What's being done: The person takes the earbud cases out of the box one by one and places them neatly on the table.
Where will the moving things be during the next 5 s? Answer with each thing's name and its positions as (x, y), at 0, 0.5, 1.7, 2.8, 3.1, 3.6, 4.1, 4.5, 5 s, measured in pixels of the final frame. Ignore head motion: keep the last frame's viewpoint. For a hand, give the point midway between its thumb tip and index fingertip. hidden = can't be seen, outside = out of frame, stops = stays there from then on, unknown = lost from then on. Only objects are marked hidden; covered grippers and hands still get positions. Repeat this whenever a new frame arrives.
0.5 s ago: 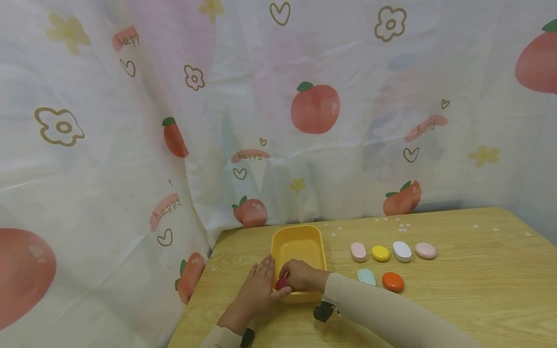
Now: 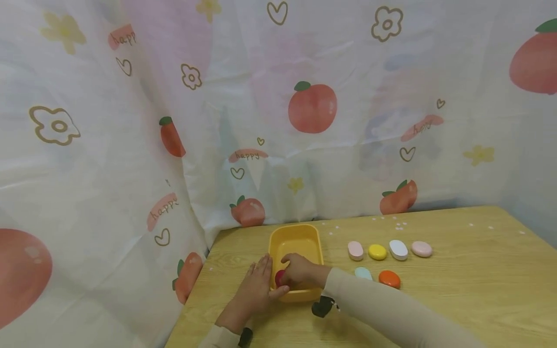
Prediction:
magenta earbud case: (281, 277) (285, 276) (308, 265) (337, 259) (343, 260) (356, 261) (368, 263) (381, 265) (394, 268)
right hand: (291, 272) (293, 273) (318, 262) (346, 257) (352, 257) (364, 258) (378, 260) (390, 261) (402, 264)

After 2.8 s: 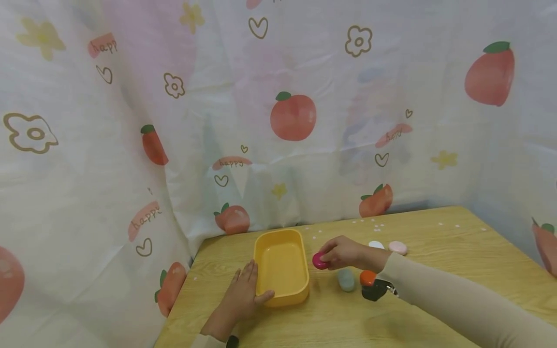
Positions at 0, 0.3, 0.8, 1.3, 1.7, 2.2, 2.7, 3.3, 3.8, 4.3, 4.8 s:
magenta earbud case: (320, 260) (325, 261) (337, 261) (349, 262) (361, 263) (373, 265) (383, 268) (391, 272) (393, 274) (393, 275) hidden
right hand: (329, 257) (334, 257) (345, 258) (358, 259) (369, 260) (380, 262) (390, 263) (399, 268) stops

